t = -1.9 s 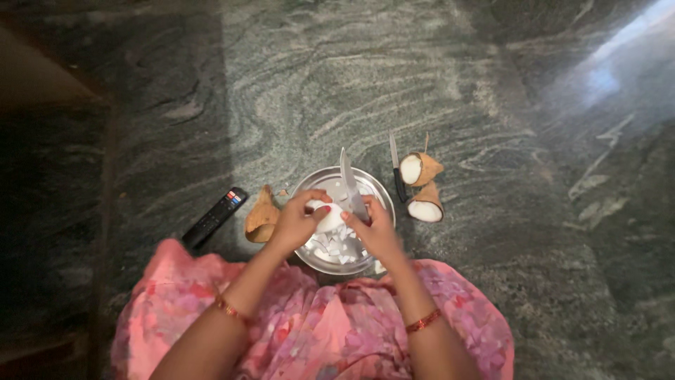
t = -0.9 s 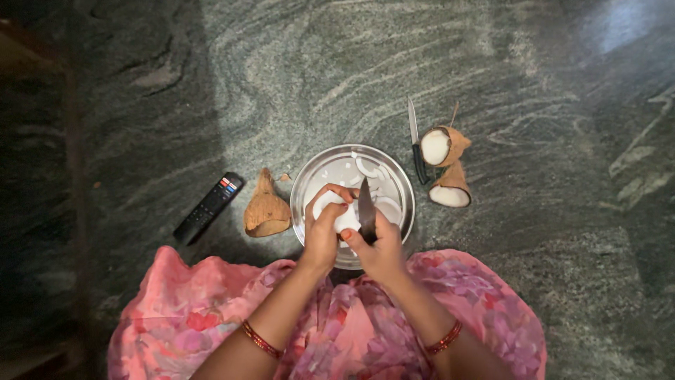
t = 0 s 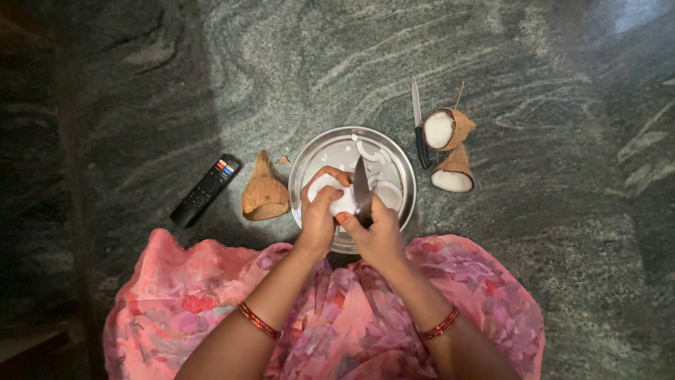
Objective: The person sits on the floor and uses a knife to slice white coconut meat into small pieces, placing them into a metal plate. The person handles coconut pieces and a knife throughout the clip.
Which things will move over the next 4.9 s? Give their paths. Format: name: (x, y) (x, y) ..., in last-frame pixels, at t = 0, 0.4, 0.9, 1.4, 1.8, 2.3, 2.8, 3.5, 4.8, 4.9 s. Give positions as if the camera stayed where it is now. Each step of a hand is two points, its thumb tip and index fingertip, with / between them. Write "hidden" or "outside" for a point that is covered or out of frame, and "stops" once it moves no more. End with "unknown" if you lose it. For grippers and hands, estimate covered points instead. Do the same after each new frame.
right hand: (340, 214)/(349, 202) (343, 211)/(345, 218) (338, 212)/(350, 193) (340, 210)/(348, 211) (343, 208)/(348, 212) (339, 210)/(351, 201) (341, 209)/(347, 208) (339, 210)/(351, 193) stops

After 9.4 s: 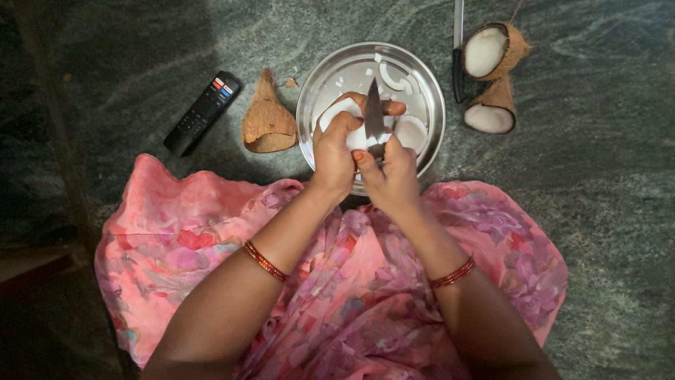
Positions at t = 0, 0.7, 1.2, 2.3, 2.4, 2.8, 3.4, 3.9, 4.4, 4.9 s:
large knife with blue handle: (374, 123) (387, 125) (390, 125) (393, 125) (393, 123) (382, 127) (392, 114) (385, 121) (351, 130) (384, 113)
left hand: (353, 118)/(376, 113) (359, 122)/(370, 115) (361, 123)/(371, 116) (361, 125)/(372, 115) (361, 130)/(374, 119) (362, 125)/(378, 129) (356, 116)/(364, 107) (359, 121)/(375, 114) (350, 109)/(361, 113) (358, 122)/(361, 113)
right hand: (355, 151)/(367, 133) (358, 153)/(377, 127) (360, 156)/(379, 121) (357, 155)/(384, 119) (359, 155)/(380, 121) (364, 154)/(373, 138) (382, 142)/(379, 123) (358, 151)/(375, 122) (360, 150)/(357, 155) (353, 149)/(376, 106)

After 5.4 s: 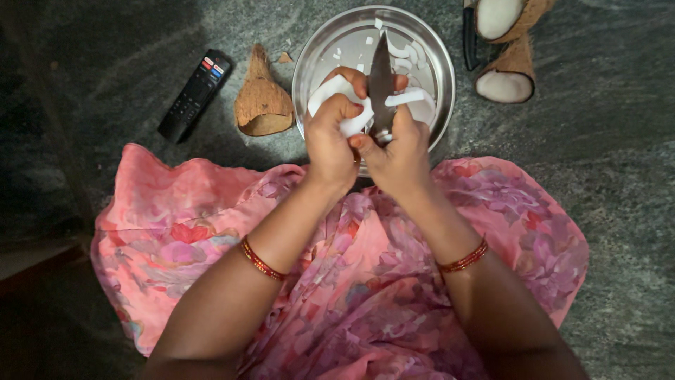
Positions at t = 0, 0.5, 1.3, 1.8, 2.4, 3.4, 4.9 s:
large knife with blue handle: (381, 93) (349, 104) (394, 91) (406, 99) (403, 90) (412, 98) (411, 90)
large chunk of white coconut meat: (341, 104) (333, 99) (322, 72) (328, 65) (365, 77) (377, 100) (374, 99)
left hand: (350, 104)/(358, 96) (338, 86)/(361, 96) (297, 46)/(321, 48) (336, 57)/(331, 42) (366, 63)/(379, 59) (390, 102)/(394, 89) (389, 99)/(390, 91)
right hand: (349, 137)/(376, 91) (351, 131)/(354, 132) (376, 125)/(399, 109) (394, 109)/(411, 95) (380, 114)/(395, 99) (361, 128)/(401, 97) (359, 125)/(394, 82)

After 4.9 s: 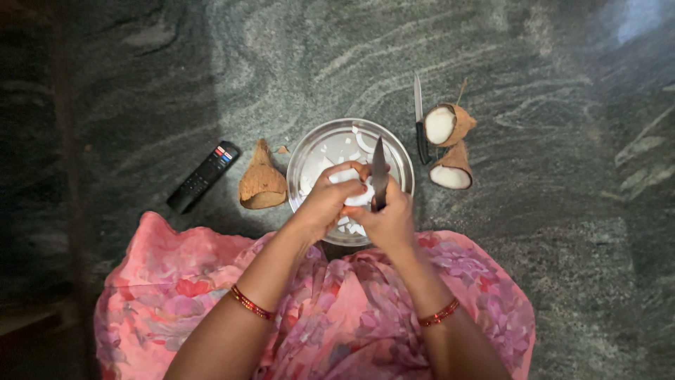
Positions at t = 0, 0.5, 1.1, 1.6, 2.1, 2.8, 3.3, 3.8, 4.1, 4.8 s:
large knife with blue handle: (380, 180) (380, 182) (376, 176) (360, 184) (367, 174) (362, 179) (379, 176) (381, 179) (383, 178) (362, 182)
large chunk of white coconut meat: (352, 187) (351, 178) (350, 182) (341, 175) (343, 177) (338, 170) (353, 183) (357, 189) (358, 190) (346, 179)
left hand: (364, 187)/(364, 182) (364, 179)/(365, 175) (361, 181)/(362, 176) (356, 178)/(363, 164) (358, 176)/(353, 170) (350, 156)/(351, 159) (347, 164)/(360, 168) (354, 171)/(367, 178) (356, 171)/(368, 182) (347, 162)/(362, 165)
right hand: (341, 207)/(367, 174) (351, 201)/(371, 187) (350, 202)/(367, 185) (346, 195)/(356, 190) (346, 195)/(362, 184) (354, 189)/(354, 199) (345, 205)/(376, 179) (345, 210)/(377, 179) (345, 209)/(374, 179) (348, 203)/(356, 194)

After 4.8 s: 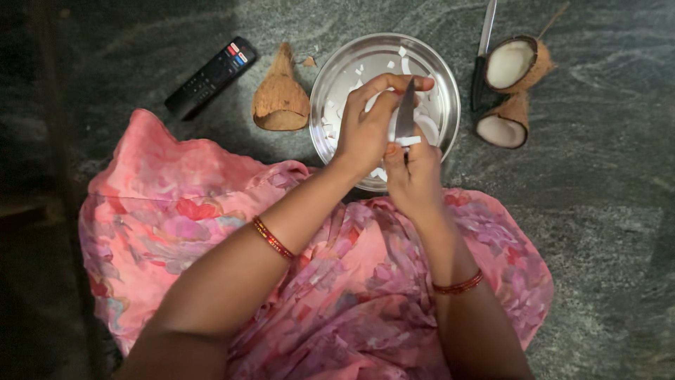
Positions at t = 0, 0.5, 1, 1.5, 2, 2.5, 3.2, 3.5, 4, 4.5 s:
large knife with blue handle: (405, 121) (400, 123) (425, 118) (393, 116) (409, 125) (422, 129) (388, 133) (419, 122) (420, 123) (416, 117)
large chunk of white coconut meat: (386, 114) (391, 120) (398, 123) (392, 118) (381, 119) (397, 137) (387, 135) (392, 134) stops
left hand: (394, 92)/(411, 100) (390, 100)/(412, 106) (392, 105)/(417, 106) (388, 99)/(410, 106) (382, 95)/(398, 93) (394, 117)/(411, 126) (394, 100)/(407, 123) (392, 114)/(407, 122) (396, 114)/(407, 126) (398, 109)/(413, 123)
right hand: (386, 144)/(391, 135) (382, 142)/(394, 127) (380, 140)/(417, 111) (383, 143)/(383, 143) (398, 137)/(394, 141) (375, 159)/(422, 124) (368, 149)/(392, 127) (373, 155)/(420, 122) (373, 156)/(420, 118) (378, 151)/(405, 124)

